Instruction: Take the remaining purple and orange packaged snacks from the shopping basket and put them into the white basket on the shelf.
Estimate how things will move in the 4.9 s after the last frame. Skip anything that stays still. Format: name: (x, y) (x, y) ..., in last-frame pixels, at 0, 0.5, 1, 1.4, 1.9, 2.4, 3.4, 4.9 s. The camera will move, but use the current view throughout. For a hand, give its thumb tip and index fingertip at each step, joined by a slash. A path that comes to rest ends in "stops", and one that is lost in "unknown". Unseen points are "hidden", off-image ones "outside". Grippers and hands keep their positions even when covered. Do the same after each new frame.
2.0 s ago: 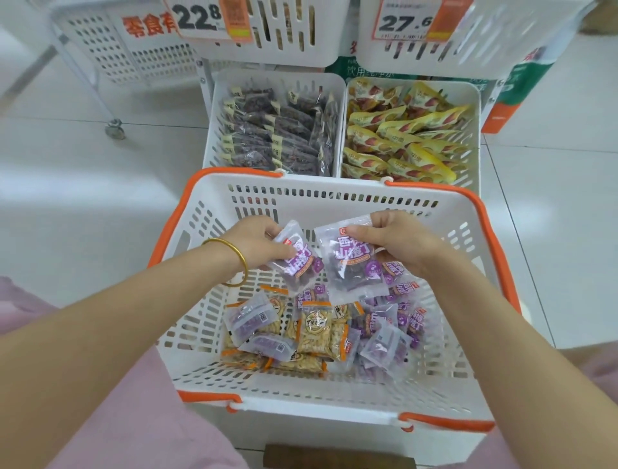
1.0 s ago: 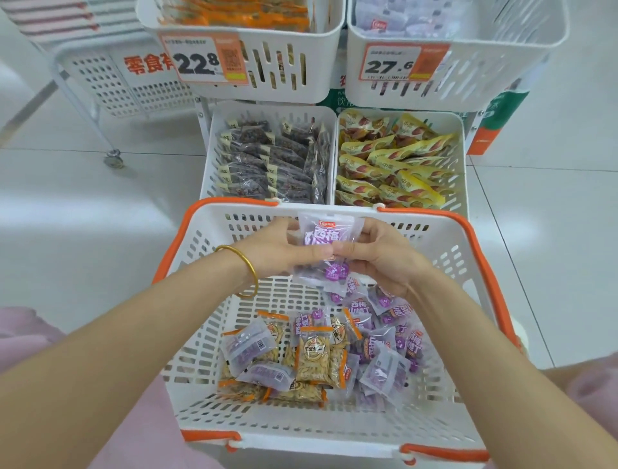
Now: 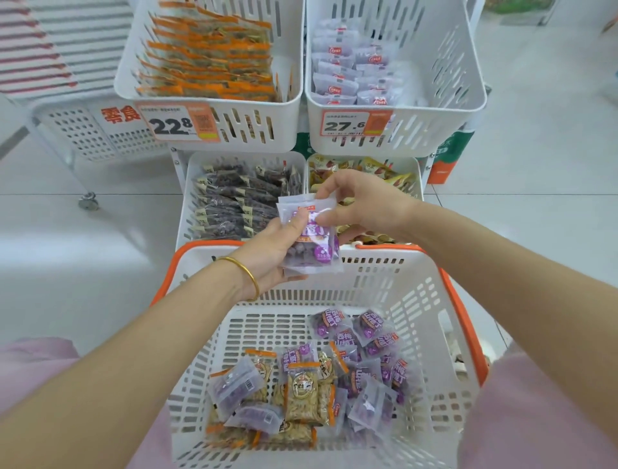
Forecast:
purple snack packet: (307, 235) (330, 219) (395, 109) (461, 31) (418, 99) hidden hidden hidden
purple snack packet: (326, 230) (328, 215) (384, 128) (452, 44) (411, 110) hidden hidden hidden
purple snack packet: (328, 321) (328, 321) (328, 321) (328, 321) (328, 321) (328, 321) (328, 321) (279, 344)
purple snack packet: (368, 324) (368, 324) (368, 324) (368, 324) (368, 324) (368, 324) (364, 323) (321, 322)
left hand: (309, 209)/(316, 222) (339, 234)/(324, 213) (390, 141)/(367, 131) (397, 104)/(388, 74) (396, 126)/(388, 98) (343, 254)/(345, 242) (319, 323)/(324, 311) (286, 326)/(280, 324)
right hand: (313, 219)/(314, 200) (342, 207)/(345, 193) (388, 136)/(384, 116) (458, 46)/(460, 12) (435, 106)/(424, 120) (403, 184)/(378, 187) (356, 338)/(375, 320) (314, 322)/(341, 316)

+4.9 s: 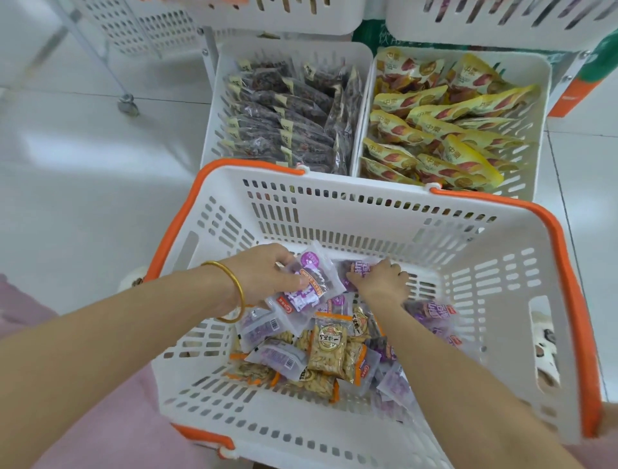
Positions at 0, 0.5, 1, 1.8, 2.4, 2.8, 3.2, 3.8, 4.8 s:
purple snack packet: (307, 285) (301, 244) (328, 226) (383, 118) outside outside hidden hidden hidden
purple snack packet: (357, 271) (384, 247) (377, 252) (470, 64) outside outside hidden hidden hidden
bunch of purple snack packets: hidden hidden hidden hidden hidden (385, 287) (385, 287) (382, 294) (385, 240)
left hand: (312, 276)/(305, 273) (292, 239)/(298, 238) (348, 183)/(314, 211) (464, 110)/(434, 33) outside outside (394, 199)/(399, 182) (329, 300)/(336, 280) (398, 299)/(388, 218)
right hand: (349, 271)/(382, 269) (387, 235)/(380, 232) (384, 256)/(374, 233) (455, 72)/(463, 8) outside outside (506, 117)/(458, 104) (387, 313)/(377, 299) (395, 255)/(413, 235)

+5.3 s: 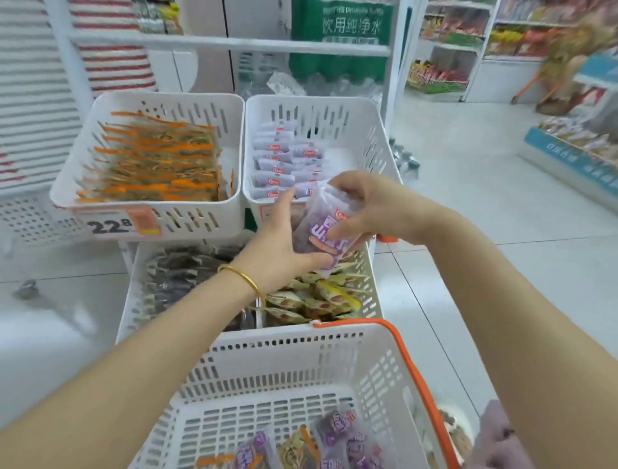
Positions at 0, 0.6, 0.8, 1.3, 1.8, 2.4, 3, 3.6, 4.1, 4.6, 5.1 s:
bunch of purple snack packets: (325, 227) (346, 168) (343, 170) (348, 178) hidden hidden hidden hidden hidden hidden hidden
bunch of purple snack packets: (336, 425) (336, 425) (336, 425) (336, 425) (325, 431) outside outside (323, 380) (269, 307) (265, 288) (349, 127)
left hand: (335, 257)/(296, 182) (335, 184)/(321, 173) (333, 186)/(321, 173) (275, 398)/(273, 373) (251, 467)/(255, 436) (277, 459)/(280, 428) (278, 468)/(284, 439) (327, 414)/(316, 329) (278, 338)/(278, 297) (283, 314)/(264, 283) (328, 181)/(305, 134)
right hand: (330, 241)/(324, 202) (346, 159)/(342, 157) (344, 159)/(337, 151) (311, 337)/(295, 322) (343, 425)/(342, 392) outside outside/(336, 465) (331, 372)/(323, 354) (279, 309)/(280, 276) (275, 305)/(272, 281) (348, 147)/(358, 131)

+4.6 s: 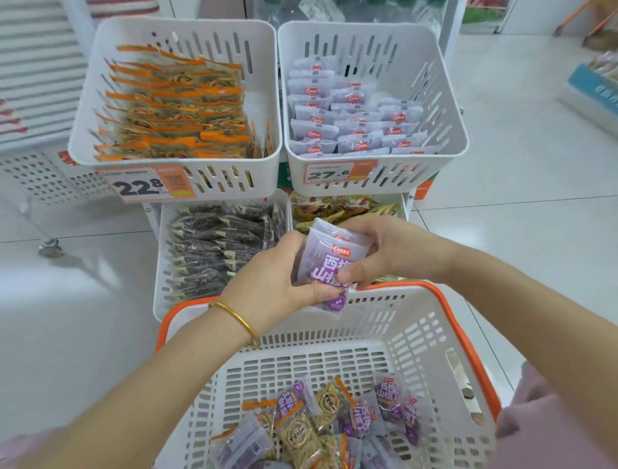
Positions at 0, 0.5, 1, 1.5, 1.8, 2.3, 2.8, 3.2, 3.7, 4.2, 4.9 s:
bunch of purple snack packets: (331, 264) (435, 60) (386, 85) (424, 83) hidden hidden hidden hidden hidden hidden hidden
purple snack packet: (389, 395) (389, 395) (389, 395) (389, 395) (389, 395) (390, 404) (391, 414) (392, 378) (351, 353) (306, 320) (342, 326)
purple snack packet: (412, 418) (412, 418) (412, 418) (412, 418) (412, 418) (412, 418) (416, 445) (423, 401) (402, 376) (355, 322) (349, 331)
left hand: (346, 291)/(321, 255) (392, 135)/(363, 73) (373, 133)/(365, 110) (372, 244)/(361, 221) (323, 396)/(326, 362) (325, 415)/(327, 385) (330, 420)/(332, 393) (339, 407)/(339, 367) (376, 383)/(379, 361) (331, 334)/(330, 313) (364, 354)/(344, 306)
right hand: (335, 280)/(327, 252) (419, 91)/(432, 68) (395, 87)/(388, 94) (424, 186)/(382, 173) (375, 353)/(357, 351) (403, 398)/(397, 370) (409, 409)/(398, 392) (406, 369)/(399, 361) (367, 343)/(356, 321) (347, 317)/(346, 305) (335, 311)/(338, 289)

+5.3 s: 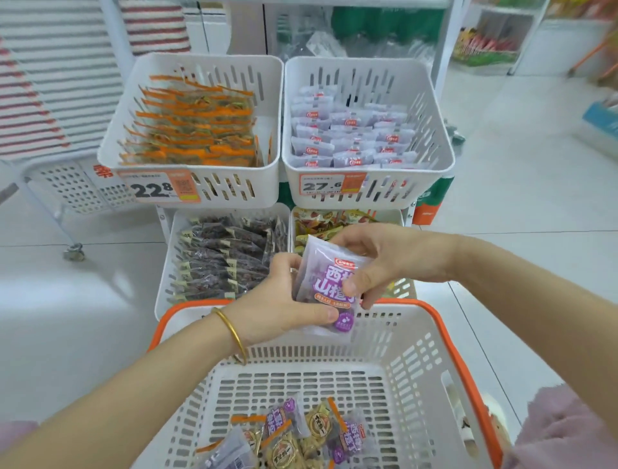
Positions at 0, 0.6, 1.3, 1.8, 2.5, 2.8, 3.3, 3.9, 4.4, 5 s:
purple snack packet: (329, 287) (368, 64) (350, 77) hidden hidden hidden hidden hidden hidden hidden
purple snack packet: (335, 290) (371, 58) hidden hidden hidden hidden hidden hidden hidden hidden
purple snack packet: (284, 416) (284, 416) (284, 416) (284, 416) (279, 393) (223, 447) (235, 389) (309, 284) (276, 296) (281, 305)
purple snack packet: (228, 452) (228, 452) (228, 452) (228, 452) (228, 452) (228, 452) (227, 397) (257, 295) (255, 278) (255, 300)
left hand: (341, 314)/(311, 262) (352, 135)/(340, 107) (337, 143)/(333, 138) (235, 410)/(237, 378) (218, 427)/(220, 396) (210, 425)/(211, 391) (201, 399)/(201, 369) (241, 319)/(223, 329) (242, 296)/(252, 290) (241, 300)/(238, 295)
right hand: (343, 292)/(326, 264) (372, 66)/(368, 27) (378, 94)/(356, 86) (304, 389)/(293, 385) (286, 386)/(295, 392) (232, 438)/(237, 431) (247, 388)/(245, 394) (315, 290)/(307, 299) (288, 313)/(286, 315) (294, 313)/(288, 307)

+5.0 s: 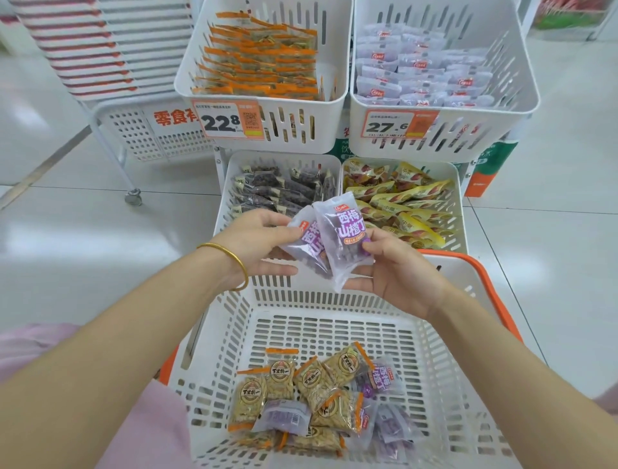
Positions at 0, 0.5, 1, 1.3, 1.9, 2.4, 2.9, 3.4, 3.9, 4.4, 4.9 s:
purple snack packet: (345, 236) (331, 223) (393, 150) (472, 33) (446, 7) (479, 17) (457, 38) (453, 47) hidden hidden hidden
purple snack packet: (307, 243) (295, 216) (377, 118) (447, 7) (421, 5) (446, 23) (429, 22) (430, 28) (447, 7) hidden hidden
left hand: (305, 229)/(302, 225) (338, 242)/(303, 208) (387, 163)/(365, 108) (456, 61)/(434, 9) (407, 33)/(402, 1) (432, 16)/outside (408, 12)/(410, 18) (405, 19)/(411, 22) (338, 228)/(355, 221) (307, 354)/(313, 349) (333, 356)/(338, 351)
right hand: (355, 246)/(349, 242) (337, 249)/(343, 232) (396, 141)/(400, 112) (462, 58)/outside (444, 19)/outside (481, 22)/outside (475, 37)/(456, 27) (471, 46)/(463, 30) (385, 218)/(367, 206) (388, 373)/(383, 349) (390, 375)/(396, 375)

